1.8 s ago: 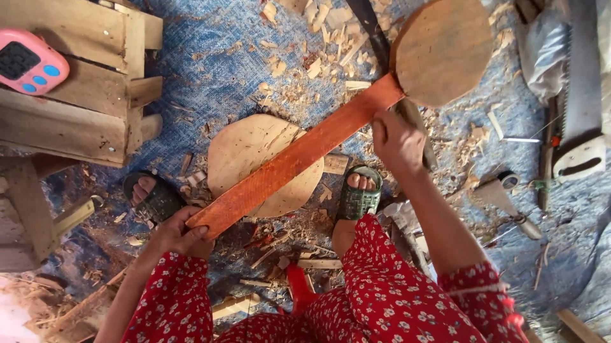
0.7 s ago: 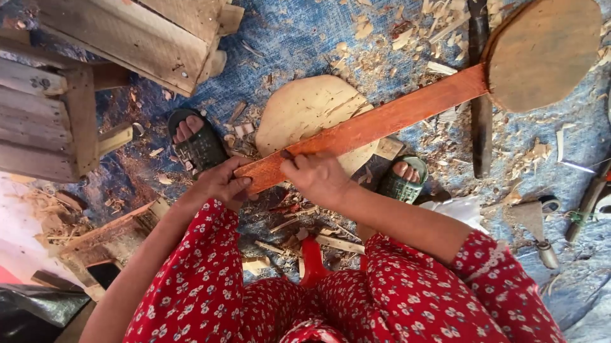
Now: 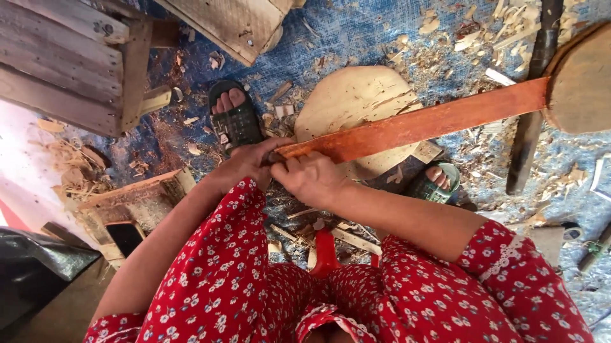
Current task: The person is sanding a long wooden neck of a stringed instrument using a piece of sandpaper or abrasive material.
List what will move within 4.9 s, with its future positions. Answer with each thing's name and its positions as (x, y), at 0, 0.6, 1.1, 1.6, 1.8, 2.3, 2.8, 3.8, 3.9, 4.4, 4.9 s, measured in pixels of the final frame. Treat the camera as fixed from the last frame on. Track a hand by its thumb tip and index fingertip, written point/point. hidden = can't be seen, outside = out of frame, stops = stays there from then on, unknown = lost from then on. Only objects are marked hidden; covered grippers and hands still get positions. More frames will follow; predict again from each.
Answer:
wooden instrument with orange neck and round body: (453, 116) (460, 111) (461, 107) (439, 109) (441, 109) (439, 110) (440, 110) (441, 109) (443, 108) (437, 111) (436, 110)
small piece of sandpaper: (273, 157) (362, 133) (418, 117) (505, 84) (547, 69) outside outside outside outside hidden hidden
left hand: (276, 175)/(289, 136) (280, 163)/(288, 138) (278, 130)/(280, 129) (249, 119)/(263, 127) (269, 141)/(271, 128) (268, 148)/(272, 132) stops
right hand: (284, 174)/(284, 172) (376, 145)/(373, 137) (403, 139)/(407, 141) (555, 64)/(567, 60) outside outside outside outside outside (581, 62)/(590, 65) (555, 51)/(562, 59)

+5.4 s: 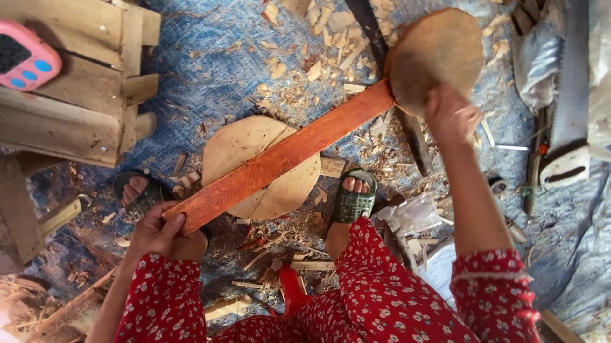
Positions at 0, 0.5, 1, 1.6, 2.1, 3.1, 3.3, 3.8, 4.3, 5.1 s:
wooden instrument with orange neck and round body: (328, 128) (325, 126) (329, 127) (327, 127) (331, 127) (304, 156) (284, 155) (265, 143) stops
small piece of sandpaper: hidden (460, 91) (473, 87) (387, 81) (419, 71) (500, 44) (449, 49) (347, 61) hidden hidden
left hand: (180, 216)/(178, 201) (180, 216)/(177, 207) (180, 217)/(183, 209) (178, 218)/(179, 209) (182, 222)/(185, 213) (117, 281)/(110, 269) (103, 287)/(94, 272) (119, 285)/(122, 280) (124, 281)/(126, 264) (124, 279)/(126, 265)
right hand: (432, 97)/(439, 104) (456, 101)/(458, 105) (474, 96)/(469, 103) (390, 89)/(392, 97) (418, 58)/(415, 70) (496, 53)/(484, 65) (463, 60)/(453, 68) (363, 78)/(359, 83) (293, 58)/(295, 83) (362, 93)/(364, 78)

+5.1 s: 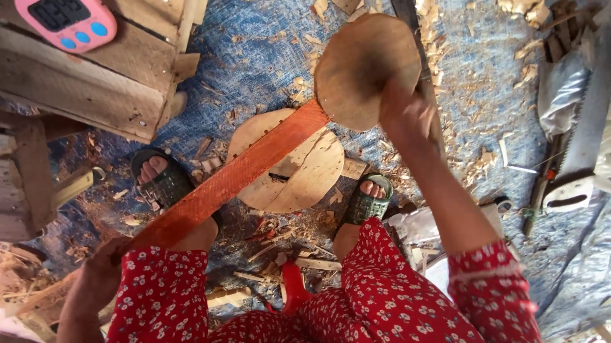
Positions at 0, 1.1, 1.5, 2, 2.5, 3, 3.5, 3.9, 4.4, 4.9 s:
wooden instrument with orange neck and round body: (286, 136) (294, 130) (296, 131) (294, 132) (296, 133) (287, 137) (285, 134) (271, 132) stops
small piece of sandpaper: hidden (419, 62) (390, 78) (422, 54) (394, 80) (379, 88) (355, 101) (272, 192) (268, 172) (275, 178)
left hand: (134, 260)/(136, 245) (145, 253)/(148, 240) (147, 251)/(149, 243) (146, 253)/(149, 243) (144, 250)/(149, 239) (141, 248)/(143, 235) (130, 255)/(122, 228) (254, 212)/(266, 181) (273, 190)/(243, 194) (266, 182)/(255, 190)
right hand: (395, 97)/(399, 83) (421, 72)/(426, 77) (398, 93)/(402, 110) (422, 58)/(430, 71) (397, 85)/(402, 92) (360, 125)/(365, 128) (358, 116)/(350, 96) (282, 198)/(269, 193) (271, 180)/(266, 183) (279, 180)/(283, 180)

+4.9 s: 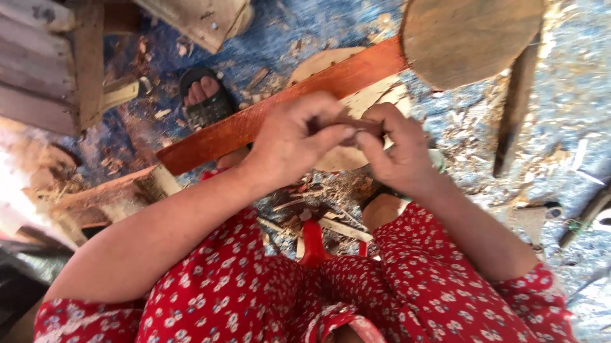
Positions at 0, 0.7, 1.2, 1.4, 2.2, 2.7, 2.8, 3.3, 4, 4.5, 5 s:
small piece of sandpaper: (357, 126) (394, 82) (412, 61) (427, 66) outside (433, 24) (434, 25) (438, 27) hidden hidden (454, 3)
left hand: (346, 128)/(333, 134) (334, 141)/(338, 116) (239, 142)/(227, 112) (236, 141)/(225, 114) (234, 146)/(224, 115) (230, 144)/(224, 115) (229, 145)/(225, 116) (234, 147)/(225, 114) (237, 149)/(225, 114) (238, 149)/(224, 115) (234, 149)/(230, 116)
right hand: (360, 130)/(361, 131) (417, 90)/(396, 71) (400, 92)/(396, 65) (452, 65)/(446, 51) outside (442, 3)/outside (425, 23)/(415, 19) (428, 26)/(439, 5) (439, 5)/(434, 30) (417, 51)/(430, 50) (448, 9)/(459, 10)

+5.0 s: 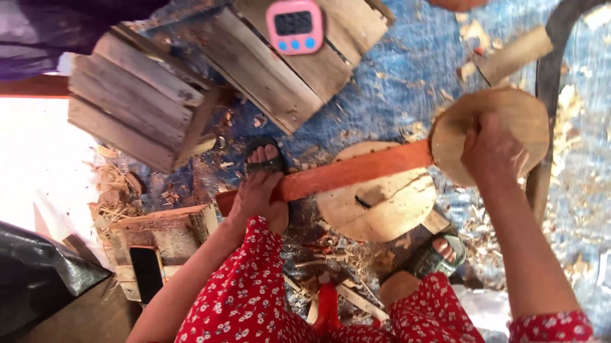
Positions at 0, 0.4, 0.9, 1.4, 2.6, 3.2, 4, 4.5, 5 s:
small piece of sandpaper: (476, 123) (487, 119) (456, 134) (429, 148) (460, 169) (481, 162) (517, 142) (541, 128) hidden
left hand: (279, 202)/(282, 175) (281, 200)/(284, 175) (280, 204)/(281, 174) (276, 205)/(275, 173) (283, 195)/(277, 172) (284, 190)/(277, 171) stops
right hand: (471, 127)/(480, 128) (484, 138)/(498, 127) (446, 143)/(449, 138) (435, 161)/(436, 160) (462, 175)/(463, 174) (487, 170)/(479, 162) (521, 158)/(521, 165) (538, 130)/(538, 143) (499, 119)/(484, 108)

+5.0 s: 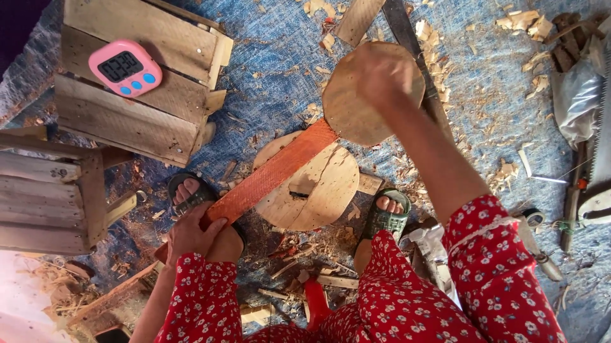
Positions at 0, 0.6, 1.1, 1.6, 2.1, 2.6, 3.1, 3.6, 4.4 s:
small piece of sandpaper: hidden hidden hidden hidden hidden hidden hidden (322, 81) (364, 74)
right hand: (373, 72)/(358, 67) (388, 55)/(394, 60) (394, 129)/(399, 138) (373, 158)/(376, 166) (391, 133)/(390, 145) (391, 129)/(396, 128) (348, 101)/(355, 102) (322, 85)/(338, 107) (368, 80)/(368, 65)

